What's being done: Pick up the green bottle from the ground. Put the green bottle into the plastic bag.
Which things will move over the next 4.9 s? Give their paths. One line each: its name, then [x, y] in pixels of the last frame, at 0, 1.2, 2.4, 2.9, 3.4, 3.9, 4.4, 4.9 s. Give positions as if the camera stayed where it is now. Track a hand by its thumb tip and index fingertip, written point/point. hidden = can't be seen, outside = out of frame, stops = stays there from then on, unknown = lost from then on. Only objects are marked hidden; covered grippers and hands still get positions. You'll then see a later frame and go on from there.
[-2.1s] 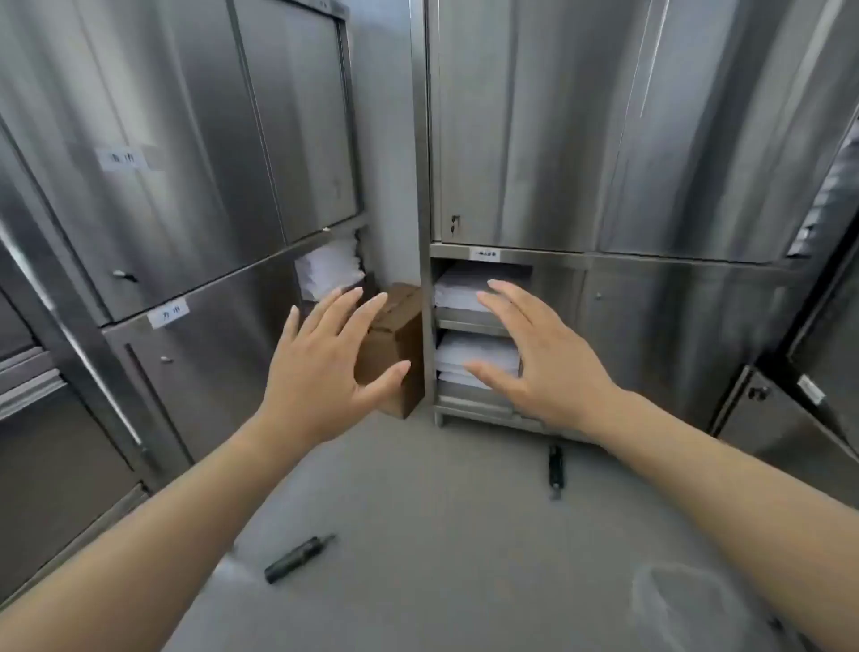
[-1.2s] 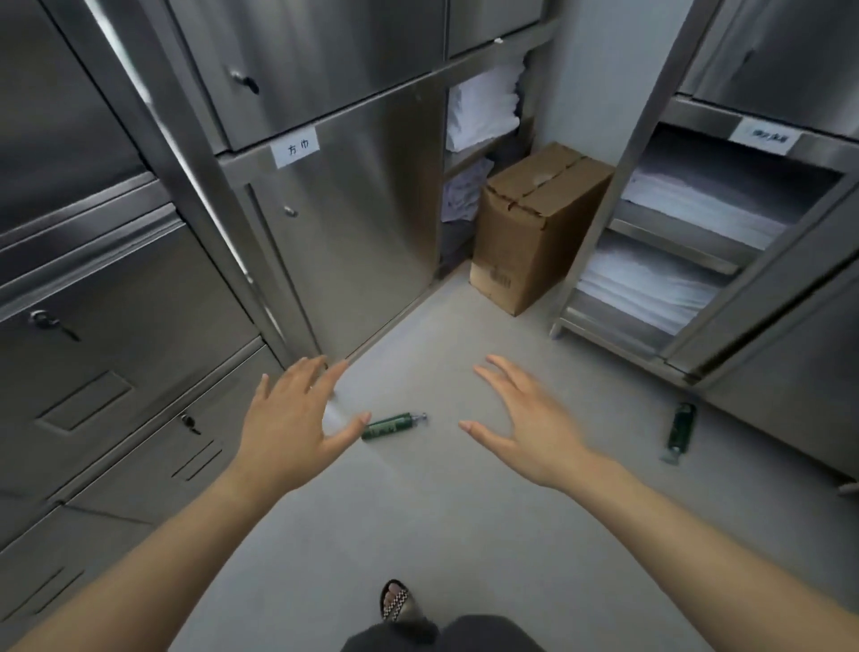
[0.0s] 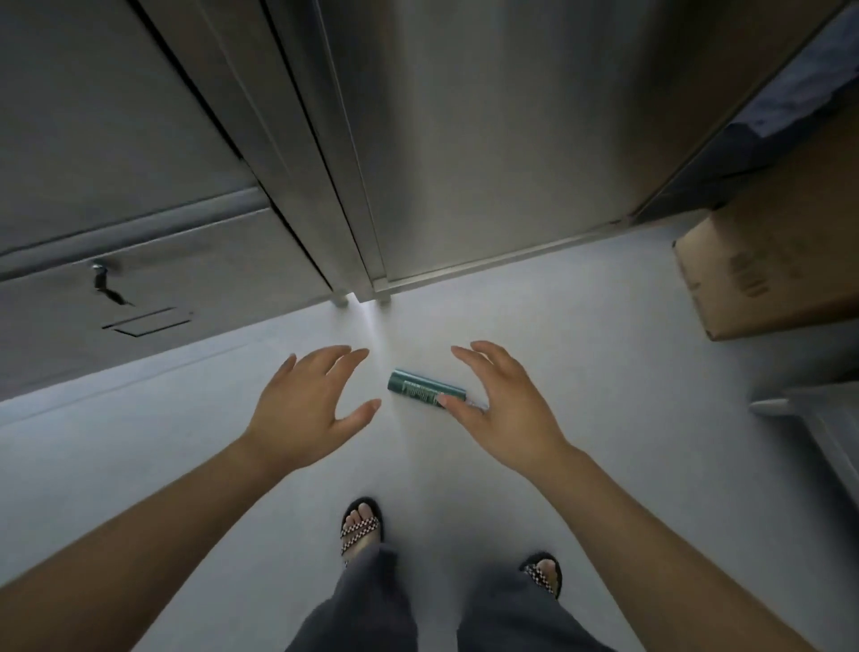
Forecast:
left hand: [376, 398]/[362, 349] [401, 419]/[393, 388] unknown
right hand: [444, 394]/[454, 344] [432, 398]/[447, 371] unknown

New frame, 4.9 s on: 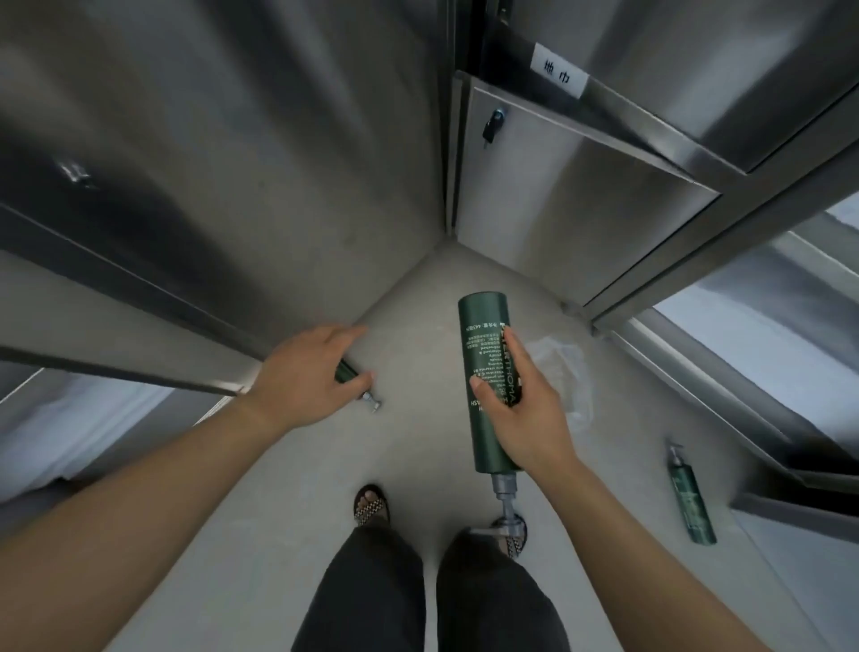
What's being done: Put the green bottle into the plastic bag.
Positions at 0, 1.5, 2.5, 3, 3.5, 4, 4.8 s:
green pump bottle: [493, 391] [453, 398] [566, 394] [580, 393] [608, 416] [613, 425] [611, 426]
green pump bottle: [349, 376] [376, 378] [486, 371] [529, 392] [546, 401] [531, 429] [549, 403]
left hand: [374, 371]/[360, 328] [389, 384]/[373, 360] [492, 387]/[495, 358] [540, 411]/[554, 382] [552, 417]/[563, 392] [538, 439]/[547, 415] [554, 395]/[560, 380]
right hand: [473, 378]/[508, 321] [433, 395]/[446, 375] [549, 401]/[567, 379] [586, 407]/[606, 387] [604, 420]/[625, 402] [604, 422]/[626, 407] [604, 426]/[626, 410]

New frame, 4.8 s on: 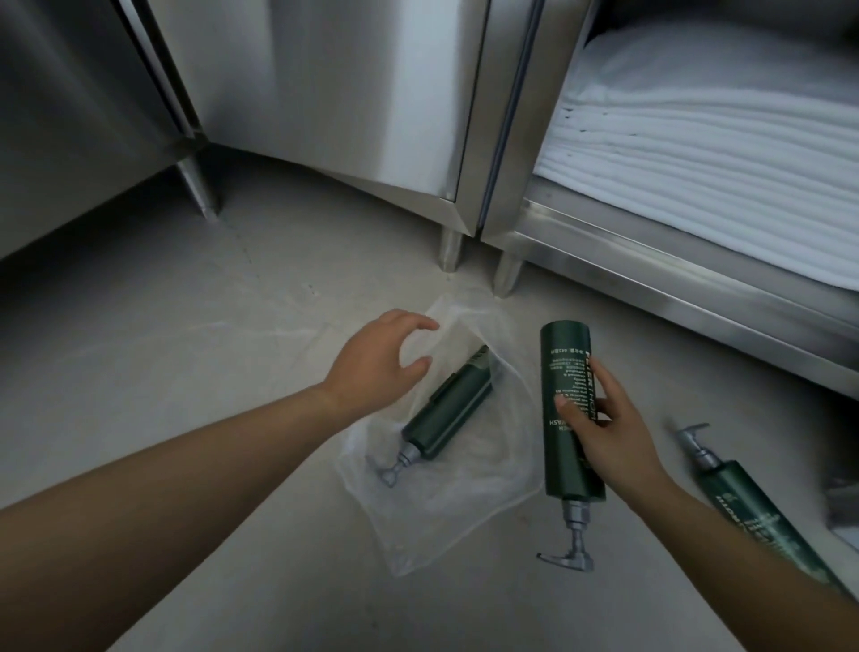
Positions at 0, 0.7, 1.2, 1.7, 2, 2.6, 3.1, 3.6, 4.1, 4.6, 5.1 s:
green pump bottle: [570, 419] [558, 438] [533, 436] [494, 405] [483, 464] [395, 375] [388, 380] stops
green pump bottle: [765, 524] [765, 524] [765, 524] [765, 524] [765, 524] [765, 524] [765, 524] [765, 524] [838, 562] [767, 598] [699, 560]
clear plastic bag: [443, 437] [443, 437] [430, 432] [400, 436] [421, 415] [420, 392] [402, 376] stops
left hand: [430, 354]/[436, 319] [410, 405]/[408, 356] [380, 370]/[392, 346] [315, 371]/[326, 360] [334, 328]/[348, 318] [324, 340]/[334, 324] [486, 406]/[490, 365] [599, 553]/[601, 497] [623, 578]/[625, 505] [615, 570]/[622, 507] [557, 543]/[588, 500]
right hand: [556, 397]/[588, 351] [538, 415]/[572, 366] [516, 418]/[547, 367] [468, 392]/[495, 339] [443, 442]/[465, 383] [380, 372]/[412, 326] [544, 473]/[583, 430] [636, 602]/[680, 564] [733, 534]/[774, 496] [685, 570]/[735, 528] [646, 528]/[695, 486]

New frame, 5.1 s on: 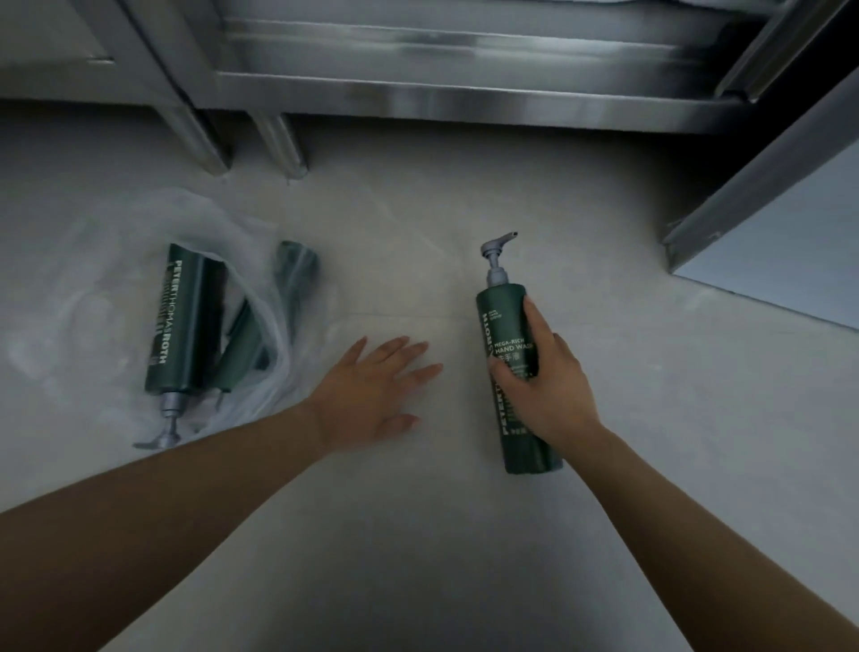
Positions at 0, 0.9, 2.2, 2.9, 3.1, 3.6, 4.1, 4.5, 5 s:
green pump bottle: [517, 372] [100, 438] [4, 372] stops
clear plastic bag: [188, 323] [224, 337] [207, 358] [210, 369] [208, 369] [194, 353] [253, 343] [262, 335] [277, 327]
left hand: [420, 414]/[440, 357] [67, 317]/[36, 276] [37, 355]/[29, 328] [70, 408]/[48, 369] [49, 406]/[21, 367] outside [99, 433]/[92, 396] [98, 412]/[105, 360] [110, 419]/[111, 376]
right hand: [492, 358]/[527, 295] [138, 411]/[170, 324] [153, 339]/[192, 275] [249, 399]/[271, 344] [273, 379]/[313, 325] [300, 302]/[322, 264] [358, 321]/[373, 294] [195, 367]/[210, 305] [269, 379]/[271, 339]

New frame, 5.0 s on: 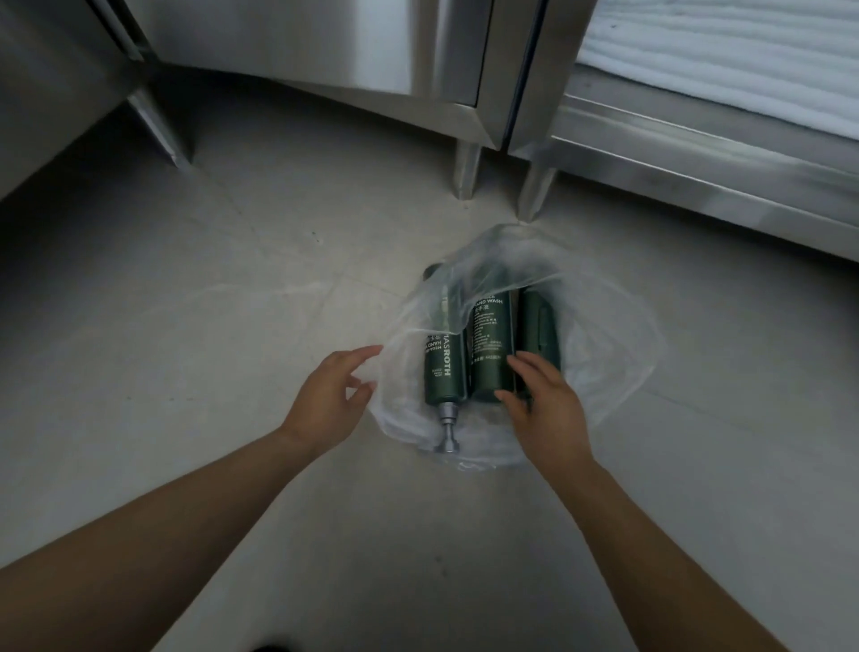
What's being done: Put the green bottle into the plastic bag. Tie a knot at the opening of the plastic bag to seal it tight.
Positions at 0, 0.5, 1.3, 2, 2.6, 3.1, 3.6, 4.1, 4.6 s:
green pump bottle: [444, 341] [444, 341] [465, 308] [611, 388] stops
clear plastic bag: [510, 350] [509, 344] [512, 340] [499, 336] [498, 334] [551, 314] [545, 386] [721, 281] [684, 336]
left hand: [370, 381]/[380, 346] [377, 395]/[385, 358] [373, 354]/[384, 340] [413, 326]/[394, 281] [397, 302]/[398, 274] [395, 75]/[397, 60] [417, 229]/[417, 217] [588, 14]/outside [584, 145]/[578, 148]
right hand: [501, 394]/[509, 359] [443, 459]/[440, 432] [472, 378]/[472, 359] [595, 307]/[618, 278] [610, 308]/[616, 285] [788, 144]/[782, 132] [713, 259]/[720, 256] outside [807, 205]/[845, 199]

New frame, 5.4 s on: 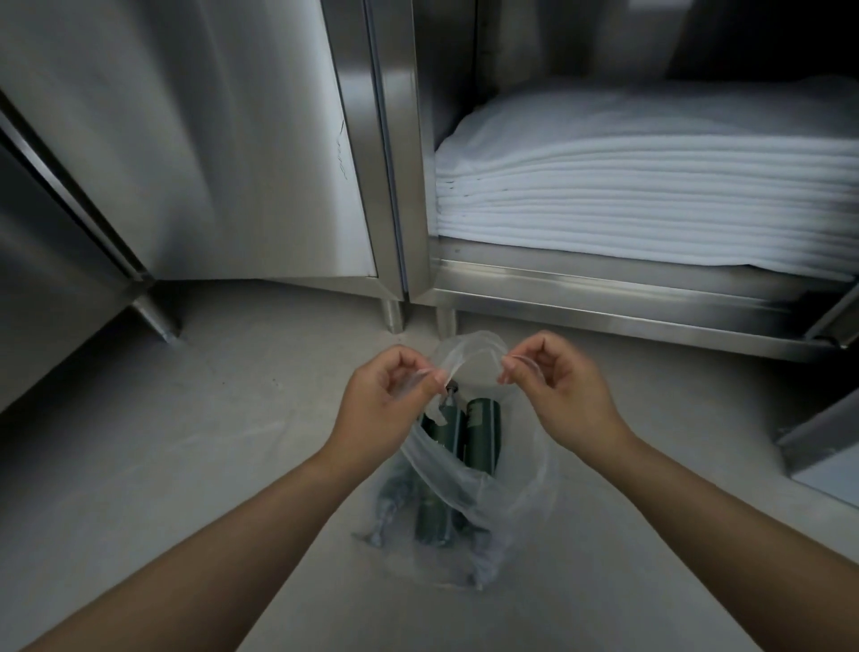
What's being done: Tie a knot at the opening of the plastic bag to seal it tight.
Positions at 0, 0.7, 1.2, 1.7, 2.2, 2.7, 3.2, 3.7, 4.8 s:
clear plastic bag: [459, 468] [460, 469] [443, 477] [451, 478] [447, 479] [443, 482] [440, 484] stops
left hand: [445, 376]/[436, 378] [448, 385]/[451, 373] [440, 392]/[439, 388] [469, 395]/[472, 386] [462, 396]/[466, 388] [455, 386]/[460, 389] [435, 386]/[442, 388] [436, 387]/[440, 378] [435, 397]/[438, 385]
right hand: [502, 361]/[507, 365] [503, 367]/[497, 359] [473, 373]/[459, 365] [468, 397]/[472, 393] [469, 389]/[470, 386] [458, 403]/[452, 386] [455, 397]/[457, 381] [455, 397]/[450, 391] [445, 402]/[438, 401]

